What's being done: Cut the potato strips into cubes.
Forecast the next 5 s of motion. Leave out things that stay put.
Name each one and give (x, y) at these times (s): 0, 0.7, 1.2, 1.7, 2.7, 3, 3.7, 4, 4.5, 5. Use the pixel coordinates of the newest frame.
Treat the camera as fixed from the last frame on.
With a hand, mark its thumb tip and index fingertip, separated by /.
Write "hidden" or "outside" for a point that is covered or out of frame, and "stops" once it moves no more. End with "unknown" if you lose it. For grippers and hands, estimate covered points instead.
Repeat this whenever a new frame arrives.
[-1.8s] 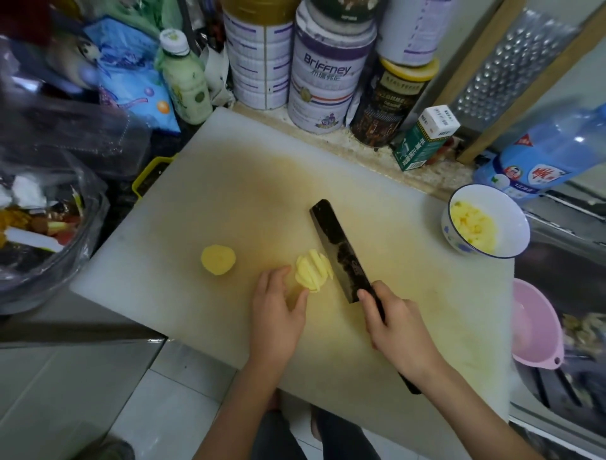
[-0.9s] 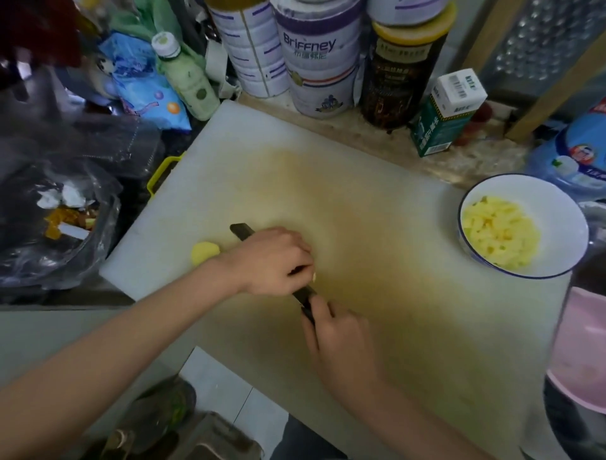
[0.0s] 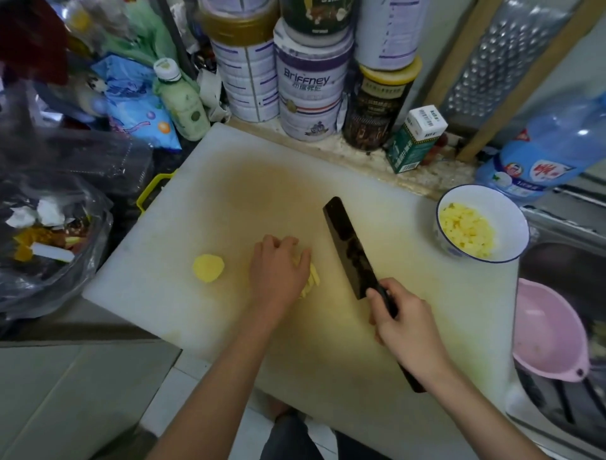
black kitchen cleaver: (358, 266) (351, 255) (347, 246) (343, 249) (351, 268) (342, 276) (346, 270) (340, 279) (341, 283) (332, 280)
bunch of cut potato: (307, 273) (302, 273) (303, 271) (306, 270) (314, 275) (319, 277) stops
left hand: (303, 247)/(293, 235) (322, 277)/(275, 261) (317, 270)/(284, 264) (316, 276)/(293, 260) (306, 282)/(301, 262) (312, 282)/(313, 264) (306, 285)/(307, 265) (312, 287)/(312, 270) stops
right hand: (369, 291)/(368, 300) (369, 277)/(368, 283) (367, 263)/(369, 270) (361, 254)/(375, 264) (371, 290)/(369, 299) (360, 301)/(363, 310) (365, 298)/(366, 309) (361, 306)/(359, 312) (359, 305)/(360, 309) (344, 309)/(353, 313)

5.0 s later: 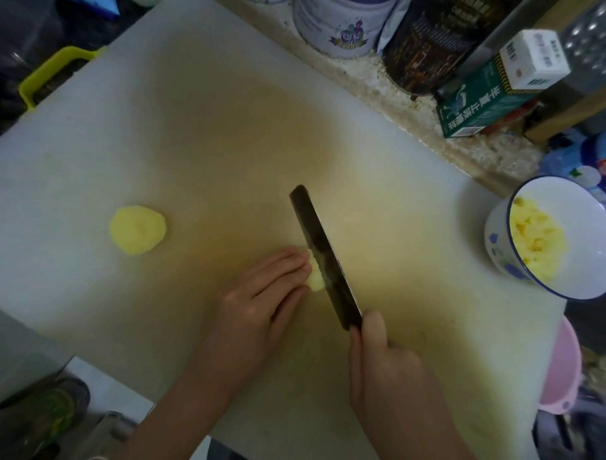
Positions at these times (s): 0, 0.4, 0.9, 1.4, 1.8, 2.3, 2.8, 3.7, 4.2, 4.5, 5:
black kitchen cleaver: (335, 283) (354, 242) (335, 283) (331, 276) (339, 226) (335, 278) (316, 243) (318, 281) (314, 234) (320, 283) (307, 281)
bunch of cut potato: (315, 272) (315, 269) (309, 273) (308, 275) (310, 273) (304, 277) (301, 276) (297, 282) (296, 272) (291, 280) (302, 273)
left hand: (302, 288)/(307, 264) (303, 290)/(306, 262) (296, 282)/(300, 266) (298, 284)/(301, 267) (296, 283)/(300, 262) (292, 280)/(294, 263) (291, 281)/(293, 263) (284, 281)/(288, 266) (281, 278)/(285, 259) (278, 293)/(278, 267) (276, 288)/(280, 271)
right hand: (348, 332)/(359, 339) (367, 298)/(377, 316) (358, 330)/(363, 343) (343, 316)/(354, 335) (352, 269)/(361, 289) (354, 330)/(360, 338) (332, 279)/(339, 293) (338, 333)/(345, 341) (331, 280)/(341, 299) (340, 332)/(346, 344) (327, 332)/(337, 340)

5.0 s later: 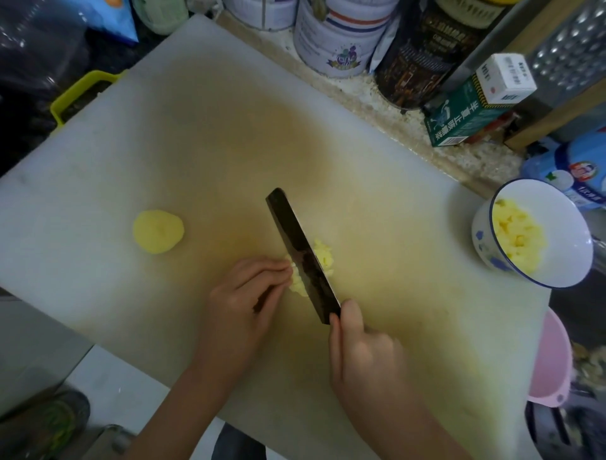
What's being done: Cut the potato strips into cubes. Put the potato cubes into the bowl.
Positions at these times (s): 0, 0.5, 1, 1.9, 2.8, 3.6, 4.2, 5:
black kitchen cleaver: (312, 275) (322, 241) (312, 270) (306, 272) (327, 263) (364, 288) (341, 285) (409, 264)
bunch of cut potato: (308, 268) (299, 270) (293, 276) (301, 266) (295, 267) (316, 269) (342, 261) (386, 246)
left hand: (284, 282)/(287, 267) (285, 279)/(284, 259) (277, 277)/(279, 273) (278, 275)/(280, 272) (282, 261)/(271, 229) (312, 234)/(307, 210) (331, 250)/(330, 226) (407, 216)/(408, 195)
right hand: (332, 320)/(341, 328) (340, 283)/(348, 301) (332, 309)/(343, 322) (325, 316)/(335, 325) (340, 303)/(343, 320) (375, 318)/(364, 344) (336, 317)/(315, 333) (406, 289)/(389, 311)

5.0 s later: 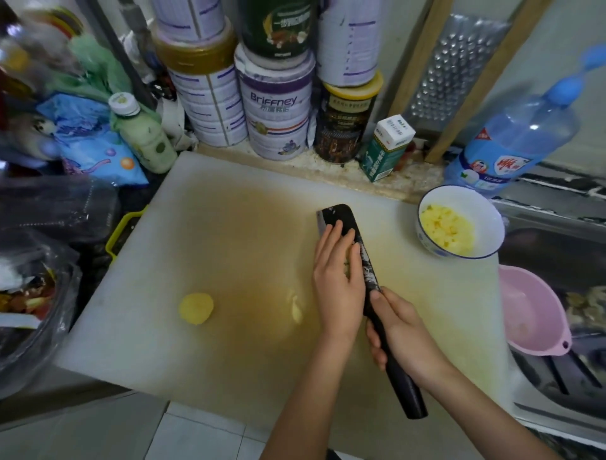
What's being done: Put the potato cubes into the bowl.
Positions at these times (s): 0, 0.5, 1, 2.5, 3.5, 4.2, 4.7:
black kitchen cleaver: (365, 275) (493, 233) (502, 220) (536, 203) (545, 206) (497, 230) (499, 229)
bunch of cut potato: (347, 268) (469, 230) (476, 225) hidden hidden hidden hidden
left hand: (354, 245)/(353, 230) (473, 209)/(465, 190) (456, 211)/(449, 199) (490, 230)/(492, 207) (471, 208)/(459, 194) (501, 216)/(485, 217) (522, 205)/(503, 209)
right hand: (369, 292)/(363, 311) (497, 252)/(495, 273) (517, 233)/(525, 255) (552, 218)/(556, 241) (566, 224)/(562, 242) (522, 251)/(526, 232) (527, 238)/(539, 225)

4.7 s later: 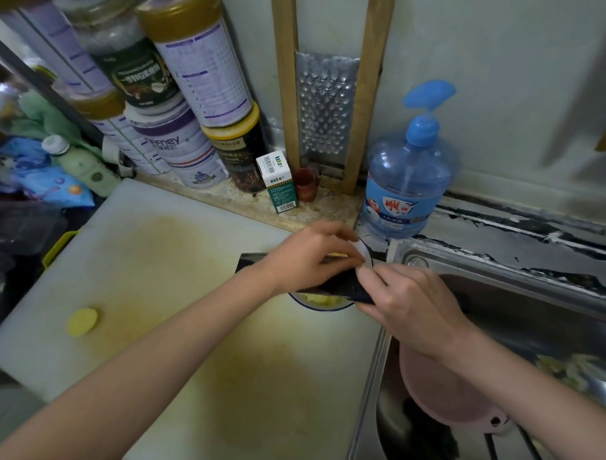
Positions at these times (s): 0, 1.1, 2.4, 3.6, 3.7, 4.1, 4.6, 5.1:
black kitchen cleaver: (327, 285) (365, 292) (196, 331) (171, 356) (172, 356) (168, 355) (200, 340) (332, 292)
small clump of potato bits: (162, 335) (162, 335) (162, 335) (169, 332) (170, 333) (174, 331) (194, 311) (307, 272)
left hand: (357, 261)/(357, 260) (330, 262)/(326, 256) (163, 367)/(151, 322) (170, 338)/(176, 316) (166, 339)/(177, 316) (169, 335)/(176, 321) (194, 318)/(196, 303) (322, 269)/(322, 249)
right hand: (360, 298)/(371, 286) (396, 325)/(412, 308) (202, 364)/(214, 368) (169, 385)/(162, 400) (171, 386)/(161, 400) (167, 385)/(159, 400) (203, 375)/(200, 392) (337, 321)/(337, 342)

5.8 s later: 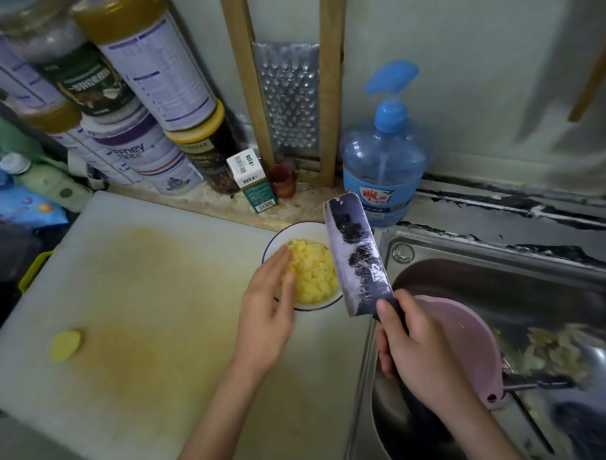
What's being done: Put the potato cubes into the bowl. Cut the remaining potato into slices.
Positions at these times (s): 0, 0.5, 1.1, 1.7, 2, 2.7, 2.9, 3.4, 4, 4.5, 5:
black kitchen cleaver: (364, 270) (321, 302) (335, 287) (223, 361) (236, 383) (291, 338) (325, 323) (351, 309) (244, 323) (54, 359) (59, 351)
left hand: (293, 271)/(293, 247) (231, 228)/(282, 212) (222, 263)/(236, 254) (196, 339)/(204, 325) (260, 322)/(273, 304) (254, 313)/(263, 307) (258, 276)/(262, 270) (273, 279)/(278, 272) (191, 288)/(201, 272) (27, 362)/(33, 342) (61, 361)/(61, 337)
right hand: (377, 303)/(379, 324) (352, 337)/(369, 359) (351, 323)/(359, 343) (231, 405)/(232, 422) (237, 436)/(235, 456) (303, 381)/(302, 403) (340, 362)/(340, 386) (367, 346)/(373, 370) (258, 368)/(261, 395) (72, 392)/(66, 412) (61, 384)/(73, 360)

